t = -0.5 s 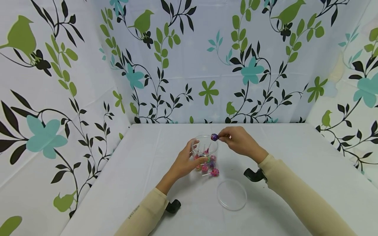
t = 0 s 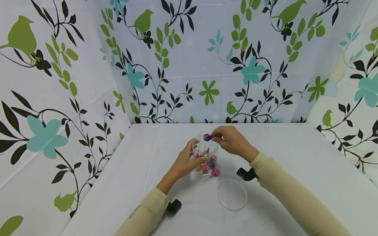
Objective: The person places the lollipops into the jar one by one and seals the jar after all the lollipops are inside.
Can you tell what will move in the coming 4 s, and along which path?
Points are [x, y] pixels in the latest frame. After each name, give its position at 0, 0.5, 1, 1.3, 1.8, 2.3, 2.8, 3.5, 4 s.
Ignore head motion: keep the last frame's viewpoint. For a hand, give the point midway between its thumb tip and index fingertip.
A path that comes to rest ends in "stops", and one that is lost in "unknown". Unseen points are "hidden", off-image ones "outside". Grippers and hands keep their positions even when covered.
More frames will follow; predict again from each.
pink lollipop: [216, 172] [216, 172] [216, 172] [216, 172] [215, 172] [217, 171] [219, 170] [223, 161] [226, 150]
right hand: [209, 139] [203, 141] [208, 139] [217, 144] [210, 169] [212, 174] [219, 171] [223, 162] [226, 153]

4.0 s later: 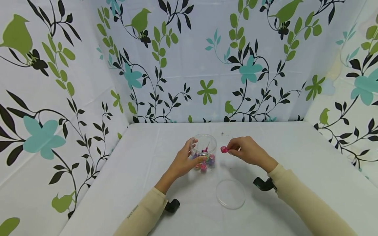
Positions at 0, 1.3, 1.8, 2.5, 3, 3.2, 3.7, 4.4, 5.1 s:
pink lollipop: [224, 149] [212, 136] [206, 137] hidden hidden hidden hidden hidden hidden
clear round plastic lid: [230, 194] [230, 194] [230, 194] [230, 194] [230, 194] [230, 194] [230, 194] [231, 193] [219, 155]
right hand: [224, 152] [213, 138] [206, 139] [203, 142] [212, 142] [217, 150] [225, 176] [228, 192] [218, 156]

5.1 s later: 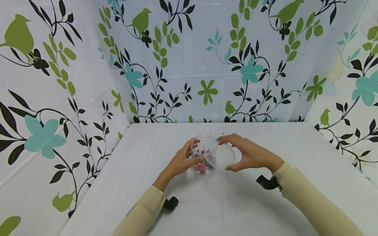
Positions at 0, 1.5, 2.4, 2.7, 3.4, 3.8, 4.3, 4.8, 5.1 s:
clear round plastic lid: [220, 155] [205, 143] stops
right hand: [218, 157] [203, 146] [203, 146] [203, 148] [204, 146] [202, 146] [200, 143] stops

